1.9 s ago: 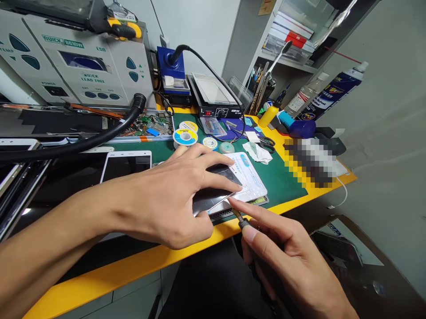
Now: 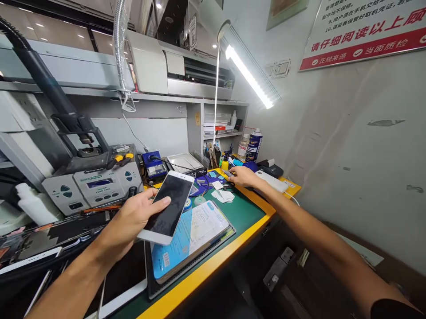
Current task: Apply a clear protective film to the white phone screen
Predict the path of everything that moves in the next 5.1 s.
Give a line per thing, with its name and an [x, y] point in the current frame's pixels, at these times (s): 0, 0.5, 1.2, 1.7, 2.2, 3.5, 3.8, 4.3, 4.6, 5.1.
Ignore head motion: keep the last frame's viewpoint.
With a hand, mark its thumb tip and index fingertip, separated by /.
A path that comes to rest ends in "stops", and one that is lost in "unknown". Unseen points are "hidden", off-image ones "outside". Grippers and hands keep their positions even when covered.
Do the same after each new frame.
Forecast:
white smartphone: [168, 206] [170, 199] [166, 196] [164, 197] [160, 198] [169, 202] [183, 205] [178, 200] [176, 200] [172, 198]
left hand: [177, 199]/[175, 195] [169, 190]/[169, 184] [165, 192]/[160, 181] [165, 190]/[160, 184] [163, 190]/[154, 186] [171, 196]/[162, 182] [185, 200]/[181, 196] [176, 197]/[171, 184] [173, 197]/[168, 183] [166, 192]/[167, 185]
right hand: [228, 179]/[229, 175] [218, 175]/[220, 177] [179, 177]/[171, 187] [180, 190]/[172, 195] [181, 195]/[174, 196] [187, 183]/[177, 185] [187, 189]/[177, 181] [196, 188]/[181, 186] [199, 189]/[184, 188] [201, 186]/[188, 187]

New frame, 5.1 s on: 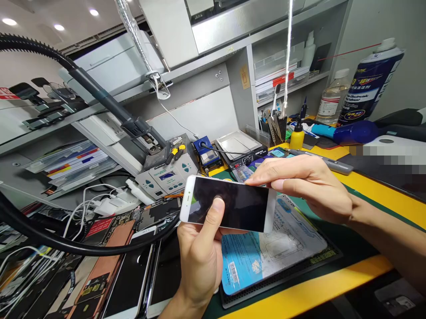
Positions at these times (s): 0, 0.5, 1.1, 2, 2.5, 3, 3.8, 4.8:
white smartphone: [228, 205] [225, 203] [240, 211] [236, 202] [232, 216] [245, 226] [245, 231] [232, 233]
gray pen-shaped rotary tool: [326, 162] [326, 162] [326, 162] [324, 161] [353, 116] outside hidden [137, 222]
left hand: [219, 198]/[219, 184] [217, 197]/[222, 190] [238, 202]/[236, 188] [239, 203]/[233, 192] [224, 215]/[221, 199] [242, 231]/[229, 222] [231, 235]/[233, 230] [229, 239]/[235, 230]
right hand: [270, 185]/[250, 189] [271, 184]/[248, 187] [254, 195]/[228, 184] [326, 170]/[328, 163] [346, 117]/[340, 114] [380, 153]/[399, 152] [232, 192]/[243, 197] [182, 212]/[190, 208]

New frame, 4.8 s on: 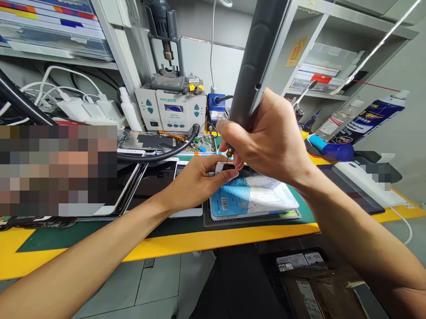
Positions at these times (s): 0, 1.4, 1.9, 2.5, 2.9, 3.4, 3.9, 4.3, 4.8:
white smartphone: [241, 172] [241, 171] [241, 170] [240, 170] [240, 170] [239, 170] [229, 168] [241, 170] [229, 170]
gray pen-shaped rotary tool: [258, 58] [277, 44] [281, 45] [279, 42] hidden hidden hidden hidden hidden
right hand: [219, 126]/[235, 122] [229, 127]/[236, 124] [233, 129]/[238, 129] [231, 130]/[235, 128] [229, 129]/[237, 130] [231, 131]/[235, 129] [230, 131]/[235, 131] [242, 123]/[254, 126] [232, 133]/[246, 134]

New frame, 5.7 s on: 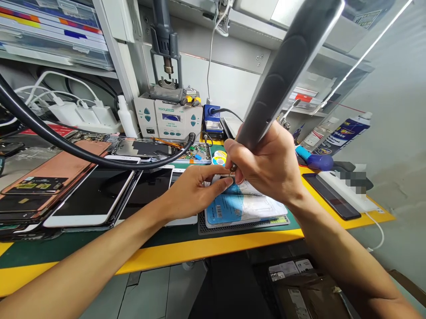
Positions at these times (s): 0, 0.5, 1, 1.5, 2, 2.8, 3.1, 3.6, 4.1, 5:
white smartphone: [226, 178] [226, 178] [236, 182] [241, 185] [241, 185] stops
gray pen-shaped rotary tool: [286, 75] [279, 77] [290, 79] [302, 84] [307, 88] [315, 92] [315, 92] [315, 91] [329, 98] [339, 102]
right hand: [230, 146]/[242, 147] [227, 145]/[237, 146] [234, 146]/[245, 147] [240, 146]/[256, 146] [245, 147]/[262, 148] [253, 147]/[269, 149] [253, 148]/[272, 149] [251, 147]/[272, 150] [260, 148]/[280, 151] [268, 148]/[289, 153]

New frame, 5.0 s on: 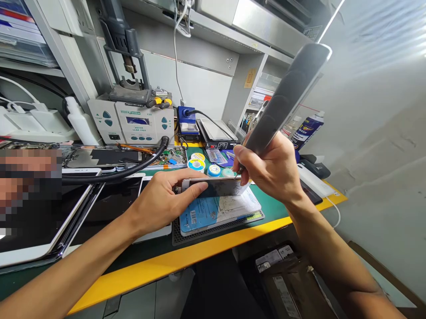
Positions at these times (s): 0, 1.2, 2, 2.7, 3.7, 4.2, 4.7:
white smartphone: [216, 187] [216, 186] [217, 186] [217, 186] [217, 187] [205, 183] [204, 183]
gray pen-shaped rotary tool: [284, 104] [291, 105] [301, 112] [308, 114] [303, 86] [239, 80] [223, 77]
left hand: [210, 185]/[211, 181] [210, 185]/[209, 180] [209, 186]/[208, 182] [209, 186]/[209, 179] [208, 185]/[210, 182] [197, 182]/[200, 190] [197, 182]/[203, 186]
right hand: [232, 149]/[250, 152] [241, 148]/[258, 151] [250, 149]/[269, 151] [257, 149]/[272, 153] [234, 140]/[253, 147] [195, 144]/[204, 144] [187, 145]/[196, 146]

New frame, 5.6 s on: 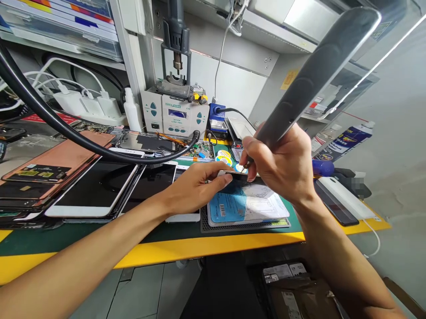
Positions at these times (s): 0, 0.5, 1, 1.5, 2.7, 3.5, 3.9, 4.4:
white smartphone: [241, 178] [238, 178] [239, 179] [239, 178] [242, 183] [250, 184] [244, 187] [255, 194]
gray pen-shaped rotary tool: [308, 84] [304, 77] [307, 80] [306, 82] [321, 95] outside [305, 174] [304, 175]
left hand: [234, 177]/[238, 180] [234, 177]/[237, 182] [235, 177]/[237, 182] [234, 177]/[238, 179] [236, 178]/[235, 180] [241, 175]/[234, 181] [233, 153]/[231, 169] [249, 152]/[242, 171]
right hand: [239, 138]/[255, 144] [238, 141]/[254, 145] [240, 143]/[258, 147] [240, 141]/[252, 146] [254, 143]/[271, 148] [330, 128]/[339, 140] [296, 185]/[306, 190] [301, 169]/[299, 177]

